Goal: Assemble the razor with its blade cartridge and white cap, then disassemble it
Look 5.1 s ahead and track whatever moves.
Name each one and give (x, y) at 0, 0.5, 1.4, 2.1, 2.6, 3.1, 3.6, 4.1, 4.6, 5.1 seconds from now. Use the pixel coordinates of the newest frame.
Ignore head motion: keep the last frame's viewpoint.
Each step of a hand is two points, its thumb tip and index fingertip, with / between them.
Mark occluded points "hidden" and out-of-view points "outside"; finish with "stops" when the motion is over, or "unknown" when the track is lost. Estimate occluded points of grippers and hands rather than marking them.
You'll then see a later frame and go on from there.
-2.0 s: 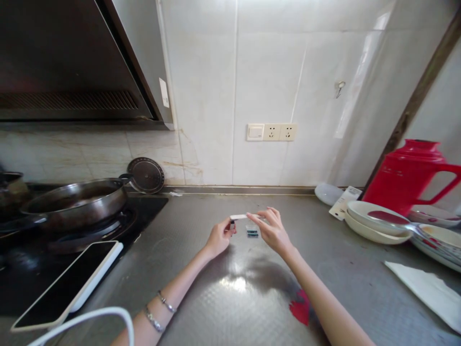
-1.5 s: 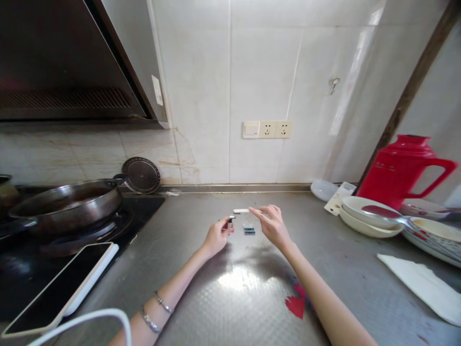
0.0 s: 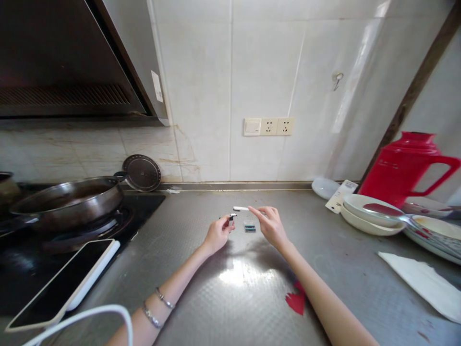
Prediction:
black and silver razor handle: (227, 222) (230, 221) (229, 222) (228, 221) (232, 222) (233, 211) (228, 204) (231, 202) (227, 198) (229, 201)
white toothbrush: (256, 210) (254, 209) (249, 212) (254, 208) (259, 201) (261, 170) (260, 179) (259, 190) (245, 208) (249, 207)
left hand: (232, 228)/(234, 226) (233, 227)/(234, 225) (233, 227)/(234, 226) (232, 227)/(235, 225) (236, 227)/(237, 222) (239, 216)/(237, 211) (231, 211)/(232, 205) (238, 198)/(238, 200) (235, 195)/(231, 202) (235, 197)/(233, 203)
right hand: (260, 217)/(249, 207) (259, 216)/(248, 207) (257, 216)/(244, 209) (261, 215)/(248, 207) (263, 208)/(253, 197) (260, 175)/(255, 163) (259, 182)/(252, 179) (258, 187)/(252, 190) (245, 198)/(241, 205) (248, 201)/(244, 213)

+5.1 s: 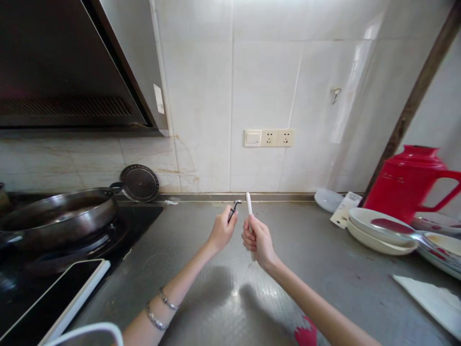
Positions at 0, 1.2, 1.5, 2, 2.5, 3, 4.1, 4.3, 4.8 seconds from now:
white toothbrush: (251, 226) (244, 239) (246, 231) (241, 243) (249, 230) (244, 234) (241, 235) (244, 225) (241, 232)
right hand: (251, 219)/(246, 231) (246, 223)/(243, 239) (247, 219)/(245, 236) (243, 225)/(242, 241) (247, 221)/(245, 238) (246, 219)/(244, 236) (240, 221)/(239, 235) stops

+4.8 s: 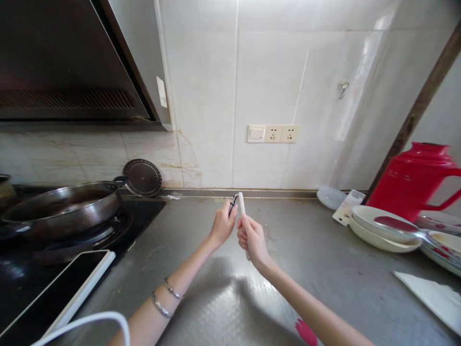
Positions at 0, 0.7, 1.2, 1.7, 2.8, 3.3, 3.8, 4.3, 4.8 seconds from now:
white toothbrush: (245, 226) (247, 227) (253, 228) (254, 226) (245, 237) (250, 226) (247, 236) (245, 239) (250, 226)
right hand: (243, 213)/(241, 226) (245, 215)/(242, 228) (253, 215)/(248, 228) (253, 214)/(249, 228) (245, 221)/(242, 235) (249, 219)/(244, 232) (246, 222)/(243, 236) (245, 223)/(241, 237) (249, 217)/(244, 230)

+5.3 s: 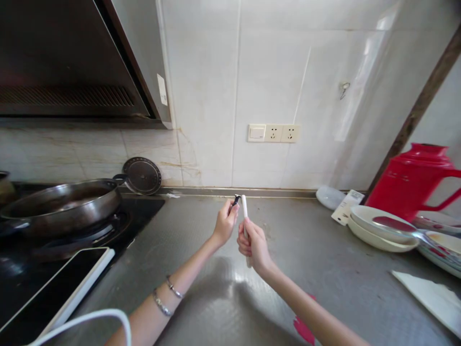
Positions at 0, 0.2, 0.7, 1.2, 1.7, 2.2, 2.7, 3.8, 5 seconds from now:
white toothbrush: (246, 231) (250, 225) (248, 230) (249, 234) (251, 223) (248, 226) (243, 240) (248, 229) (251, 224)

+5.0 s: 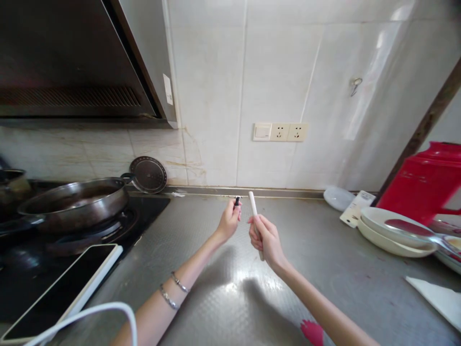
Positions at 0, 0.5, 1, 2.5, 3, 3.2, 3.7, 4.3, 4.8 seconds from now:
black and silver razor handle: (235, 210) (239, 214) (239, 213) (244, 213) (246, 213) (245, 213) (244, 213) (244, 217) (249, 223)
white toothbrush: (256, 225) (252, 234) (250, 234) (259, 236) (263, 228) (254, 246) (263, 230) (271, 200) (275, 197)
left hand: (241, 206)/(242, 207) (247, 211)/(247, 212) (245, 212)/(246, 213) (250, 213)/(251, 213) (252, 213)/(252, 215) (251, 213)/(251, 214) (251, 213)/(251, 215) (252, 209)/(250, 207) (256, 214)/(254, 216)
right hand: (256, 215)/(251, 223) (251, 223)/(248, 234) (249, 222)/(247, 234) (258, 228)/(254, 241) (262, 224)/(257, 237) (255, 232)/(251, 246) (261, 225)/(258, 238) (266, 198)/(265, 205) (272, 197)/(275, 208)

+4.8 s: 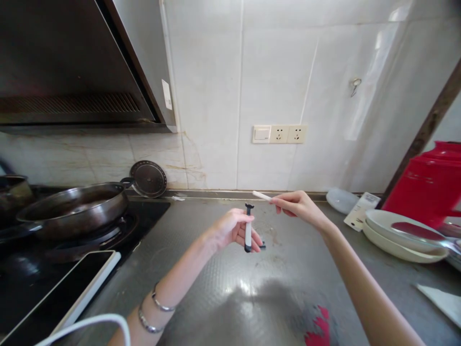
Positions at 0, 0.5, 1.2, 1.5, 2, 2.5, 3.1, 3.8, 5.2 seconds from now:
white toothbrush: (275, 201) (267, 210) (270, 207) (270, 205) (267, 211) (268, 209) (266, 208) (267, 211) (273, 204)
left hand: (256, 219)/(254, 221) (257, 223)/(251, 225) (257, 225)/(252, 225) stops
right hand: (272, 202)/(276, 213) (265, 208)/(279, 220) (266, 208)/(276, 219) (267, 206)/(279, 218) (263, 209)/(276, 220) (263, 208)/(274, 219) (262, 208)/(272, 219) (263, 210)/(273, 220) (268, 203)/(275, 213)

